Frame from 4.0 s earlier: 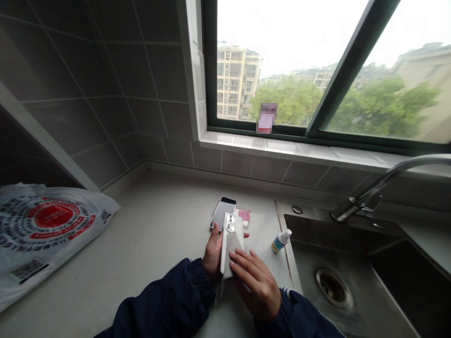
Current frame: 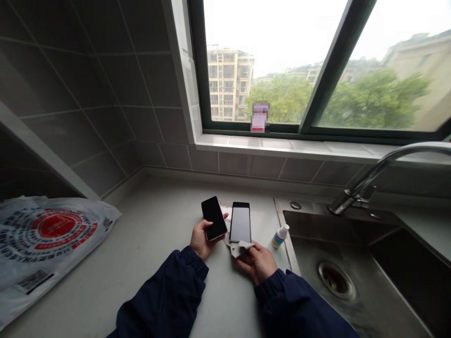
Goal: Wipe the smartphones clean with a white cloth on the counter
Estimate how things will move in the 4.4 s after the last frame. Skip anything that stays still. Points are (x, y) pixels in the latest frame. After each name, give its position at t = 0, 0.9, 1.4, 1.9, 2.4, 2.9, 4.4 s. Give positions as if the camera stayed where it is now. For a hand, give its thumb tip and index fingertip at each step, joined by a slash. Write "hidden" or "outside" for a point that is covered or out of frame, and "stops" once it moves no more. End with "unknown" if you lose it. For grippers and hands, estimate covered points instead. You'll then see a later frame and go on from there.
black-screen smartphone with rounded corners: (214, 218) (219, 221) (230, 231) (241, 245) (245, 248) (245, 256) (246, 260)
white cloth: (240, 249) (244, 251) (262, 240) (247, 237) (243, 237) (252, 235) (252, 235)
left hand: (213, 221)/(219, 211) (213, 218)/(225, 214) (218, 221)/(240, 224) (234, 230)/(251, 227) (232, 232)/(253, 233) (234, 232)/(253, 231) (237, 236)/(256, 232)
right hand: (242, 243)/(242, 239) (249, 243)/(249, 236) (270, 244)/(266, 230) (245, 264)/(242, 239) (239, 272)/(240, 240) (244, 260)/(246, 233) (248, 257)/(249, 232)

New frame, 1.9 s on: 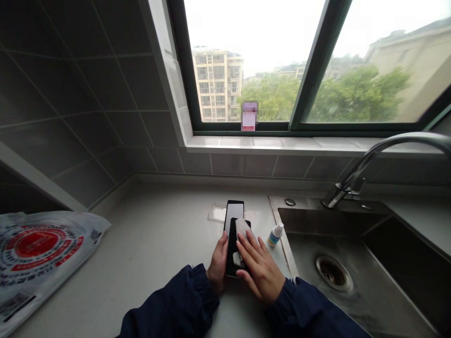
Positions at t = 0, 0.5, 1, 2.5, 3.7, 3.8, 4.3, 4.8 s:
black-screen smartphone with rounded corners: (237, 248) (240, 250) (241, 258) (242, 263) (242, 265) (241, 264) (242, 263) (237, 252)
white cloth: (242, 238) (238, 239) (247, 237) (247, 236) (247, 239) (245, 239) (246, 239) (235, 250)
left hand: (228, 232)/(246, 228) (227, 235)/(248, 234) (228, 235)/(248, 232) (232, 238)/(251, 233) (233, 239)/(251, 233) (232, 238)/(251, 233) (232, 238)/(253, 235) (222, 230)/(249, 240)
right hand: (241, 267)/(237, 241) (235, 276)/(234, 242) (240, 263)/(241, 235) (244, 259)/(243, 234) (244, 259)/(243, 234) (242, 262)/(239, 237) (244, 259)/(240, 236) (232, 281)/(225, 255)

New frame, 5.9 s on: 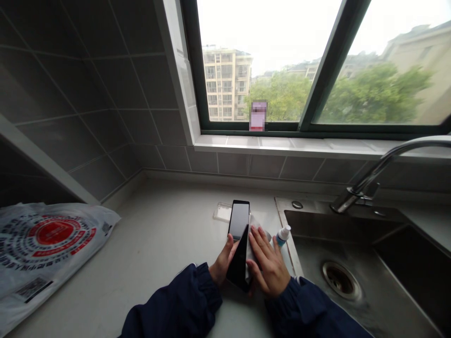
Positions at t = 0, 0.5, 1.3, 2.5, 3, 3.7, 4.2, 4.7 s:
white cloth: (254, 240) (240, 249) (251, 241) (254, 243) stops
left hand: (233, 234)/(258, 233) (226, 229)/(254, 236) (232, 235)/(257, 234) stops
right hand: (250, 259)/(250, 235) (239, 282)/(232, 255) (248, 260)/(249, 235) (249, 259)/(251, 234) stops

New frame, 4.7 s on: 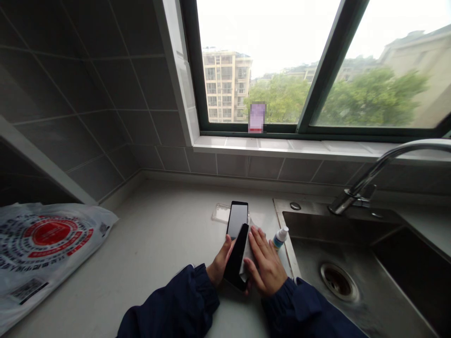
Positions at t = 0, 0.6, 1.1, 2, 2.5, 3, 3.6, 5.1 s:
black-screen smartphone with rounded corners: (240, 256) (241, 254) (228, 239) (234, 244) (246, 266) (239, 252) (230, 242) (237, 246)
white cloth: (253, 244) (239, 247) (231, 252) (231, 252) (249, 247) (244, 243) (230, 252) (231, 252)
right hand: (248, 258)/(251, 234) (235, 280)/(234, 249) (234, 288)/(224, 267) (226, 297)/(223, 262) (249, 263)/(253, 236) (238, 276)/(237, 246) (230, 295)/(223, 265) (227, 297)/(222, 265)

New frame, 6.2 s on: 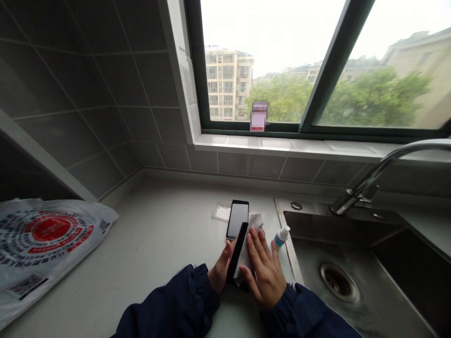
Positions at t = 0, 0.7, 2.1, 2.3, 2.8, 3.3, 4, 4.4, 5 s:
black-screen smartphone with rounded corners: (242, 257) (233, 243) (245, 258) (244, 256) (244, 262) (239, 247) (243, 258) (244, 262) (235, 244)
white cloth: (252, 241) (234, 254) (246, 241) (246, 239) (252, 240) (239, 245) (244, 244) (253, 241) (231, 255)
left hand: (229, 240)/(252, 232) (218, 229)/(240, 231) (229, 240)/(251, 233) (229, 241)/(250, 233) (232, 245)/(254, 234) (222, 231)/(244, 229) (227, 240)/(252, 234) (232, 245)/(256, 234) (216, 226)/(243, 228)
right hand: (246, 264)/(249, 237) (238, 284)/(226, 270) (242, 270)/(243, 242) (242, 269)/(244, 241) (248, 263)/(252, 237) (238, 277)/(233, 252) (240, 273)/(241, 246) (247, 265)/(251, 239) (236, 285)/(225, 271)

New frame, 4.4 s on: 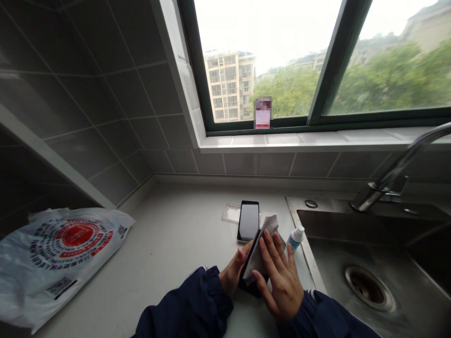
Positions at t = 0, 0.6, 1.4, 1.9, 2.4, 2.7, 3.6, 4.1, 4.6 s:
black-screen smartphone with rounded corners: (256, 265) (247, 246) (250, 252) (255, 267) (252, 252) (243, 244) (251, 247) (258, 265) (259, 270)
white cloth: (265, 243) (243, 258) (257, 246) (262, 254) (248, 256) (244, 256) (246, 253) (267, 243) (264, 258)
left hand: (243, 248)/(268, 236) (226, 228)/(254, 229) (230, 233)/(254, 227) (244, 251)/(267, 235) (230, 234)/(264, 249) (223, 228)/(249, 227) (228, 233)/(262, 242) (244, 254)/(267, 237) (250, 265)/(269, 247)
right hand: (261, 268)/(262, 241) (249, 289)/(238, 275) (258, 273)/(253, 247) (262, 267)/(266, 239) (247, 290)/(235, 264) (254, 282)/(239, 270) (247, 293)/(237, 262) (262, 267)/(263, 240) (270, 265)/(263, 241)

